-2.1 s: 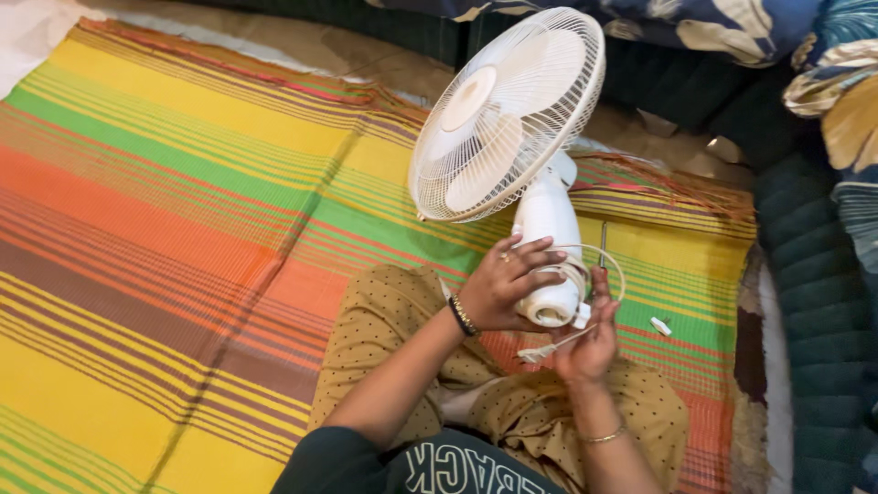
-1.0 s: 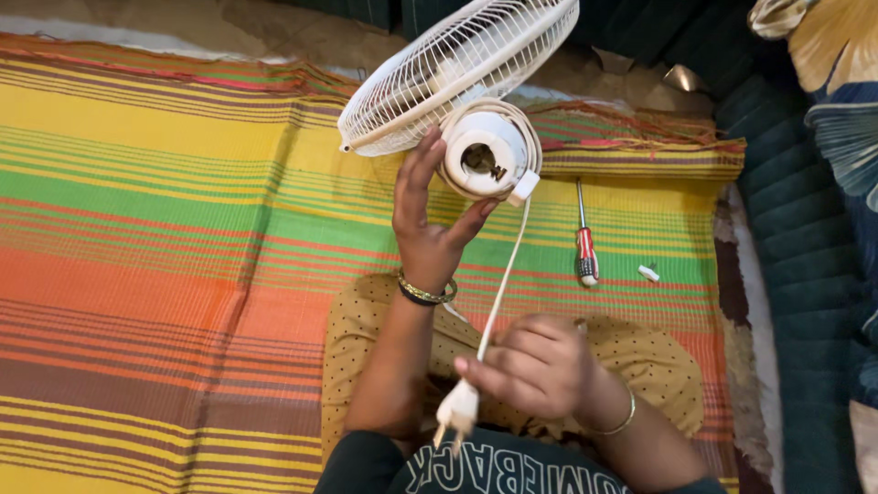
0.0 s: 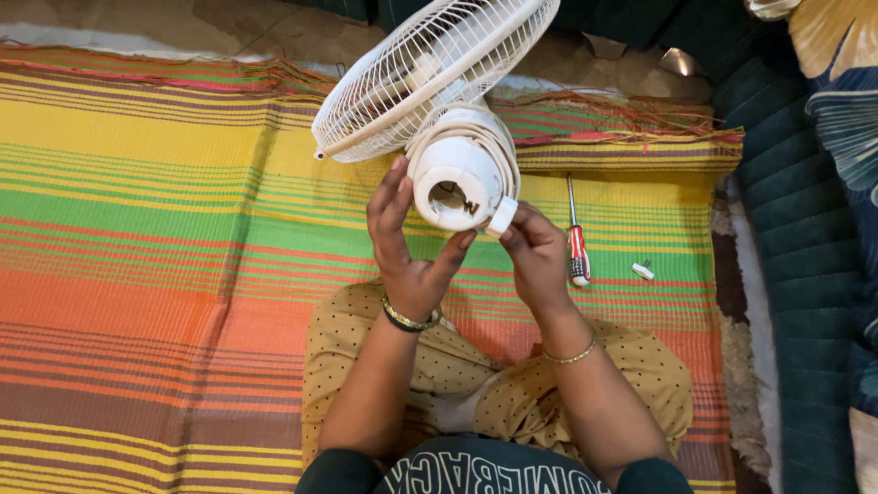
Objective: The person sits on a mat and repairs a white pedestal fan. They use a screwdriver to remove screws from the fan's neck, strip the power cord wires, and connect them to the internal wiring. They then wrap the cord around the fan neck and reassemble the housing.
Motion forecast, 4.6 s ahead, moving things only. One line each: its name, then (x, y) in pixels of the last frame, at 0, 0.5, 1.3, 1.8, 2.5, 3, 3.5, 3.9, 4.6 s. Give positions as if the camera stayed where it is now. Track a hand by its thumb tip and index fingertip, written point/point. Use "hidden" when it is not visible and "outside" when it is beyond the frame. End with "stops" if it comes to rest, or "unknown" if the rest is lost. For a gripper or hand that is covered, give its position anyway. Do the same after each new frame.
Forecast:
white pedestal fan head: (446, 103) (446, 101) (450, 110) (452, 110) (450, 126) (450, 129) (456, 130) (456, 128) (460, 123)
white power cord with plug: (480, 140) (475, 154) (492, 188) (490, 198) (453, 223) (464, 229) (492, 221) (492, 211) (489, 197)
white plastic locking knob: (502, 215) (505, 233) (555, 264) (557, 271) (516, 293) (515, 305) (534, 296) (537, 283) (540, 274)
left hand: (472, 229)/(406, 179) (504, 251)/(410, 198) (491, 253)/(441, 189) (461, 268)/(444, 240) (400, 276)/(381, 237) (432, 236)/(411, 198) (511, 349)/(462, 197) (527, 318)/(458, 194) (516, 309)/(443, 198)
right hand: (501, 228)/(496, 213) (493, 245)/(488, 226) (480, 261)/(481, 246) (482, 267)/(489, 250) (478, 304)/(524, 266) (483, 321)/(519, 277) (510, 292)/(537, 274) (522, 306)/(543, 260) (520, 294)/(541, 286)

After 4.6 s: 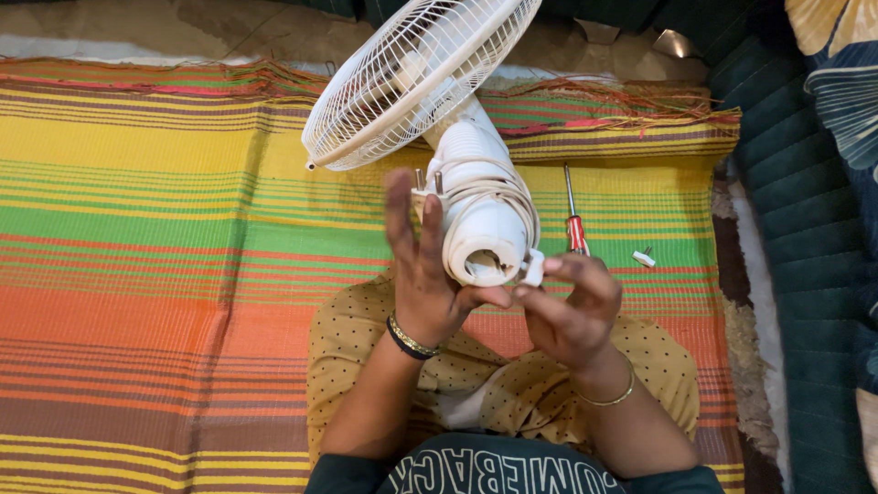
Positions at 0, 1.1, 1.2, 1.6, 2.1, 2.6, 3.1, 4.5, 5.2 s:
left hand: (510, 305)/(429, 197) (510, 288)/(475, 243) (507, 287)/(473, 241) (509, 288)/(480, 242) (508, 288)/(482, 243) (506, 291)/(477, 245) (505, 289)/(477, 246) (512, 295)/(483, 253) (497, 290)/(468, 246)
right hand: (515, 289)/(535, 280) (520, 298)/(543, 283) (523, 298)/(554, 265) (524, 296)/(542, 279) (528, 307)/(547, 273) (554, 343)/(528, 284) (524, 370)/(515, 315) (560, 342)/(533, 262) (529, 342)/(520, 275)

